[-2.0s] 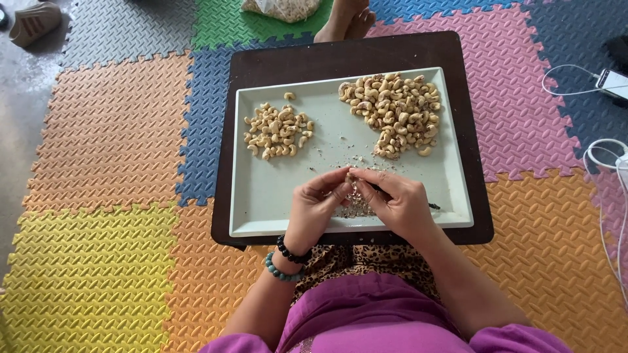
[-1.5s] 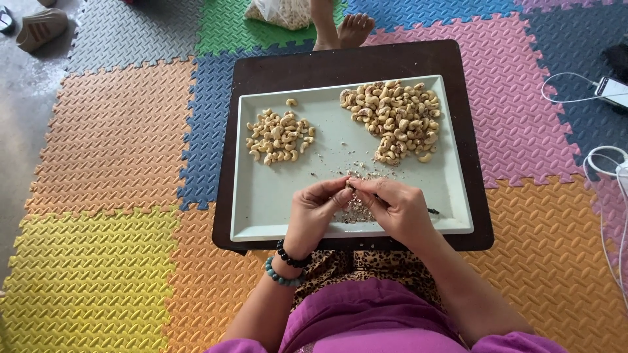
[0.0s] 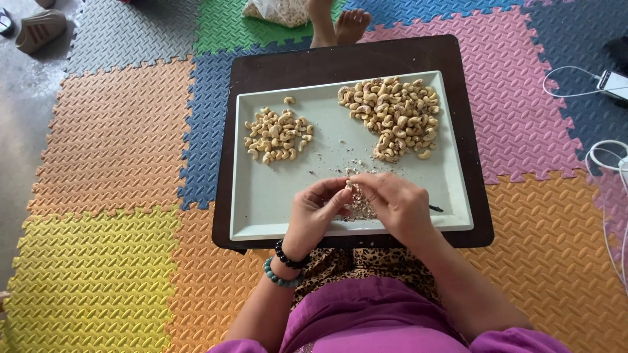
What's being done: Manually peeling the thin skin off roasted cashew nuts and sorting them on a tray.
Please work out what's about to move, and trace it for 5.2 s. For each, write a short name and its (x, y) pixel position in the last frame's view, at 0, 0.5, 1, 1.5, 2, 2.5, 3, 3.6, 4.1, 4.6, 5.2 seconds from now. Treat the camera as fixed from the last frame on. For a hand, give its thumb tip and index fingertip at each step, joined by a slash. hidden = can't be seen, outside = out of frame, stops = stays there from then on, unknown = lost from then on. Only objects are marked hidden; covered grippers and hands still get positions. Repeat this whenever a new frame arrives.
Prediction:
left hand: (348, 193)/(348, 181) (346, 192)/(346, 178) (345, 191)/(346, 179) (348, 191)/(346, 181) (347, 190)/(346, 180) (311, 117)/(310, 106) (345, 106)/(352, 99) (346, 118)/(354, 110) (357, 166)/(356, 161) (348, 184)/(344, 171) (352, 186)/(347, 173)
right hand: (361, 186)/(353, 177) (358, 191)/(353, 178) (358, 189)/(352, 179) (357, 190)/(347, 182) (359, 192)/(350, 182) (361, 186)/(354, 178) (361, 185)/(357, 179) (360, 188)/(356, 183) (376, 181)/(377, 158) (362, 186)/(360, 172) (360, 185)/(356, 171)

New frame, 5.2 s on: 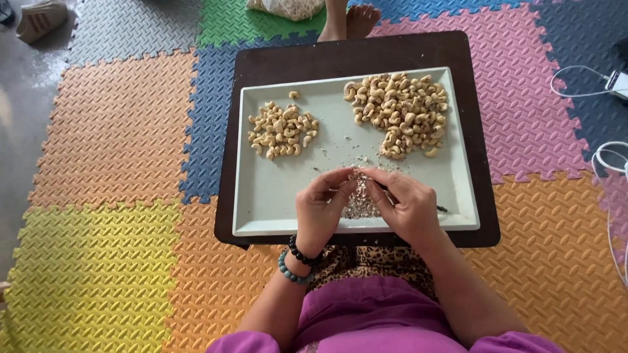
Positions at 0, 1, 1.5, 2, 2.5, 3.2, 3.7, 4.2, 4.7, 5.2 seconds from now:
small black-handled peeling knife: (395, 192) (396, 190) (396, 190) (406, 177) (394, 184) (391, 188) (391, 189) (385, 192) (383, 194) (388, 187)
left hand: (356, 183)/(351, 170) (360, 189)/(360, 179) (360, 186)/(359, 183) (347, 179)/(352, 169) (347, 182)/(349, 173) (347, 179)/(342, 170) (345, 178)/(341, 163) (346, 180)/(342, 170) (347, 182)/(342, 171) (351, 183)/(347, 174)
right hand: (364, 183)/(361, 168) (360, 186)/(365, 167) (360, 191)/(366, 170) (370, 175)/(378, 137) (356, 184)/(361, 151) (361, 177)/(353, 162) (362, 179)/(355, 161) (357, 182)/(349, 169) (352, 180)/(347, 171) (357, 179)/(354, 176)

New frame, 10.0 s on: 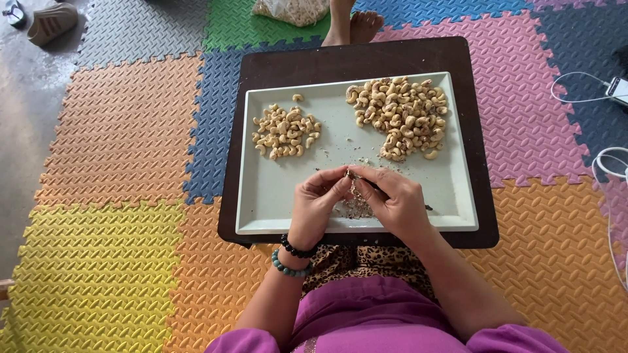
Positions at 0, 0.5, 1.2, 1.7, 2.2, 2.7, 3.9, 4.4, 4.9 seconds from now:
small black-handled peeling knife: (386, 192) (386, 193) (398, 190) (397, 192) (395, 194) (393, 190) (400, 187) stops
left hand: (348, 182)/(346, 169) (352, 182)/(348, 171) (349, 181)/(349, 168) (346, 179)/(347, 168) (347, 180)/(352, 172) (347, 179)/(348, 169) (284, 138)/(283, 131) (328, 111)/(307, 88) (352, 97)/(353, 93)
right hand: (357, 181)/(352, 168) (357, 179)/(353, 169) (365, 180)/(359, 167) (364, 182)/(353, 171) (367, 181)/(356, 173) stops

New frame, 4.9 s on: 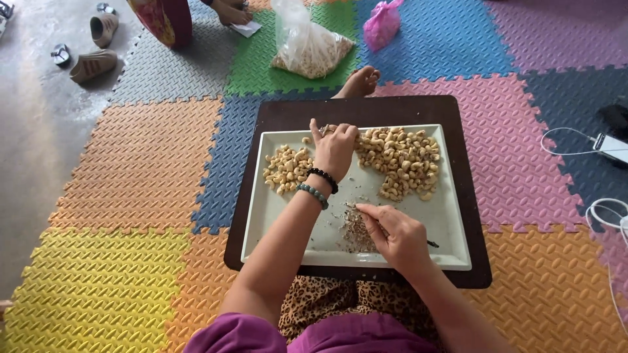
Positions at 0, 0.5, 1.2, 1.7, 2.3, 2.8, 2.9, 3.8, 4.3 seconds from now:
small black-handled peeling knife: (394, 226) (395, 225) (403, 216) (395, 222) (395, 220) (393, 222) (393, 222) (395, 223) (387, 224)
left hand: (351, 141)/(352, 138) (356, 205)/(359, 191) (347, 212)/(352, 198) (358, 222)/(358, 208) (352, 216)/(355, 204) (350, 216)/(352, 209) (351, 217)/(351, 209) (352, 220)/(351, 199) (354, 217)/(346, 194)
right hand: (363, 216)/(357, 208) (364, 216)/(362, 206) (365, 221)/(364, 200) (363, 222)/(354, 196) (361, 222)/(354, 197) (356, 221)/(352, 197) (357, 221)/(352, 198) (360, 216)/(360, 192) (356, 215)/(354, 200)

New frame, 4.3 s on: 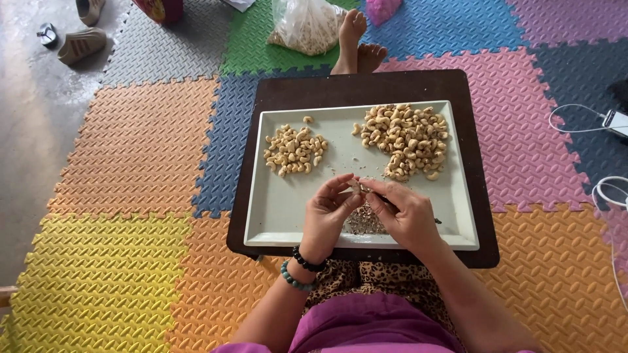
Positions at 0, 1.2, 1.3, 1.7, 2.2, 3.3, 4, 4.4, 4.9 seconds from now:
left hand: (358, 198)/(351, 175) (361, 205)/(355, 182) (360, 206)/(356, 184) (350, 198)/(355, 183) (346, 196)/(353, 180) (344, 196)/(354, 184) (352, 200)/(350, 180) stops

